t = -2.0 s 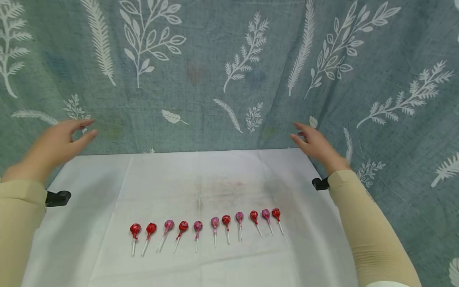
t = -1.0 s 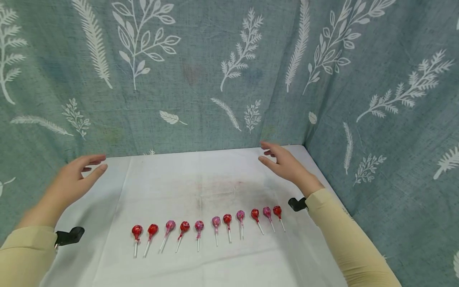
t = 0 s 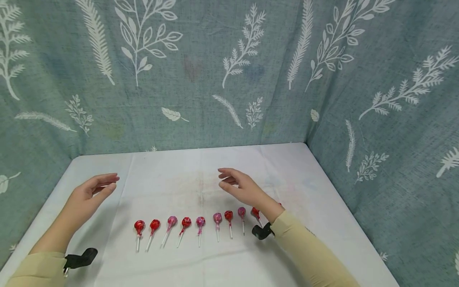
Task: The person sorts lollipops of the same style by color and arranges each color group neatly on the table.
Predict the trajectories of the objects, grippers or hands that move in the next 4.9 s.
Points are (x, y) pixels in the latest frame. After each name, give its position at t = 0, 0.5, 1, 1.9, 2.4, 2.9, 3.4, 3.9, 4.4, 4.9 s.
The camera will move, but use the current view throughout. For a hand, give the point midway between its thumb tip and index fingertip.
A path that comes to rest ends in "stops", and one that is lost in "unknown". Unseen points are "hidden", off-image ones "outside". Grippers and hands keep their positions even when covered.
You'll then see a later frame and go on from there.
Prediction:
red lollipop: (139, 228) (139, 228) (139, 228) (139, 228) (140, 227) (140, 227) (141, 207) (146, 182) (151, 170) (150, 174)
left hand: (109, 181) (115, 196) (119, 205) (135, 219) (135, 223) (136, 224) (136, 204) (142, 178) (146, 167) (146, 169)
right hand: (211, 177) (180, 196) (158, 212) (147, 220) (146, 221) stops

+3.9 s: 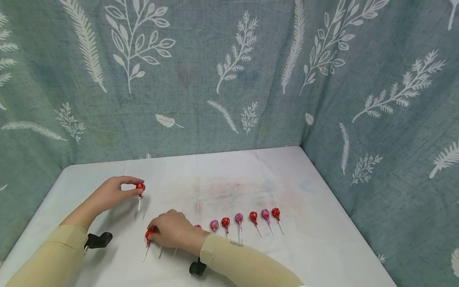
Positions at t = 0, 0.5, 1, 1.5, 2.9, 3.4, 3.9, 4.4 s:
red lollipop: (141, 190) (145, 177) (144, 181) stops
red lollipop: (149, 235) (149, 235) (148, 235) (148, 236) (164, 192) (167, 181) (162, 181) (161, 179)
left hand: (136, 186) (140, 175) (140, 176) stops
right hand: (140, 234) (140, 235) (140, 234) (139, 234) (155, 190) (157, 179) (153, 179) (152, 177)

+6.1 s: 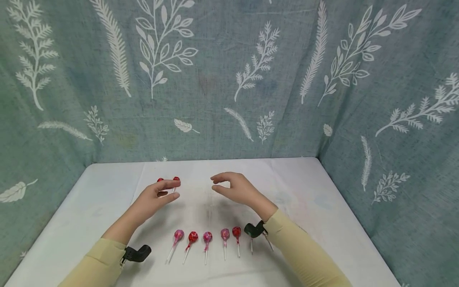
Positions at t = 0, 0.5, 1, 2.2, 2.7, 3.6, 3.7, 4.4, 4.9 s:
red lollipop: (193, 238) (193, 238) (193, 238) (194, 238) (195, 236) (192, 200) (192, 197) (189, 182) (192, 182)
left hand: (171, 189) (180, 210) (184, 223) (189, 236) (190, 234) (187, 198) (187, 195) (183, 179) (187, 178)
right hand: (203, 183) (224, 204) (227, 218) (225, 232) stops

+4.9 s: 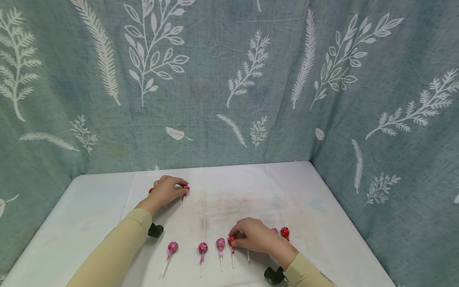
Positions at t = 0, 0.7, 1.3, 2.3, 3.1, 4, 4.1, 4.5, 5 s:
red lollipop: (232, 242) (231, 242) (223, 215) (203, 190) stops
left hand: (180, 186) (180, 188) (179, 188) (179, 189) (179, 188) (179, 187) (179, 187) (194, 185) (233, 198)
right hand: (221, 240) (221, 239) (213, 213) (193, 189) (193, 185) (211, 182) (216, 183) (246, 192) (271, 203)

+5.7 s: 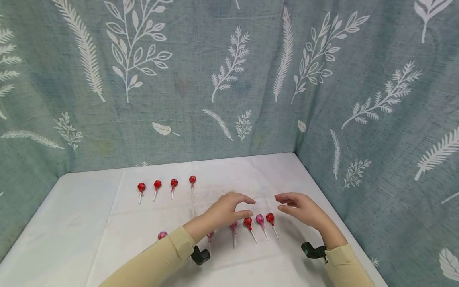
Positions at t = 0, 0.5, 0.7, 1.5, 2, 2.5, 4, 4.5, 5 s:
red lollipop: (248, 223) (248, 223) (248, 223) (248, 221) (249, 218) (238, 202) (209, 179) stops
left hand: (245, 209) (246, 214) (244, 215) (242, 220) (243, 216) (232, 200) (203, 176) stops
right hand: (268, 202) (268, 208) (267, 210) (260, 215) (260, 216) (262, 215) (260, 216) (260, 216) (261, 209)

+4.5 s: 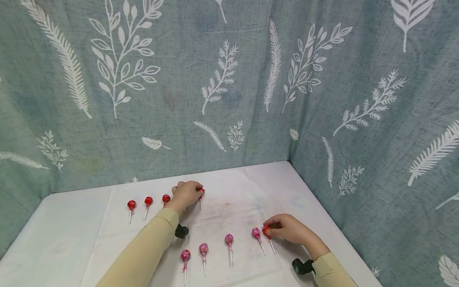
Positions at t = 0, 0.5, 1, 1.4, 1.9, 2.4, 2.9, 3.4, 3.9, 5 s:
red lollipop: (267, 232) (266, 225) (255, 212) (245, 202) (232, 197) (222, 193) (218, 192) (214, 191) (215, 191) (212, 196)
left hand: (195, 190) (194, 190) (194, 190) (193, 190) (193, 190) (192, 191) (193, 191) (192, 191) (192, 190) (166, 203)
right hand: (256, 228) (256, 221) (245, 209) (235, 200) (222, 194) (212, 191) (208, 189) (204, 188) (205, 188) (187, 200)

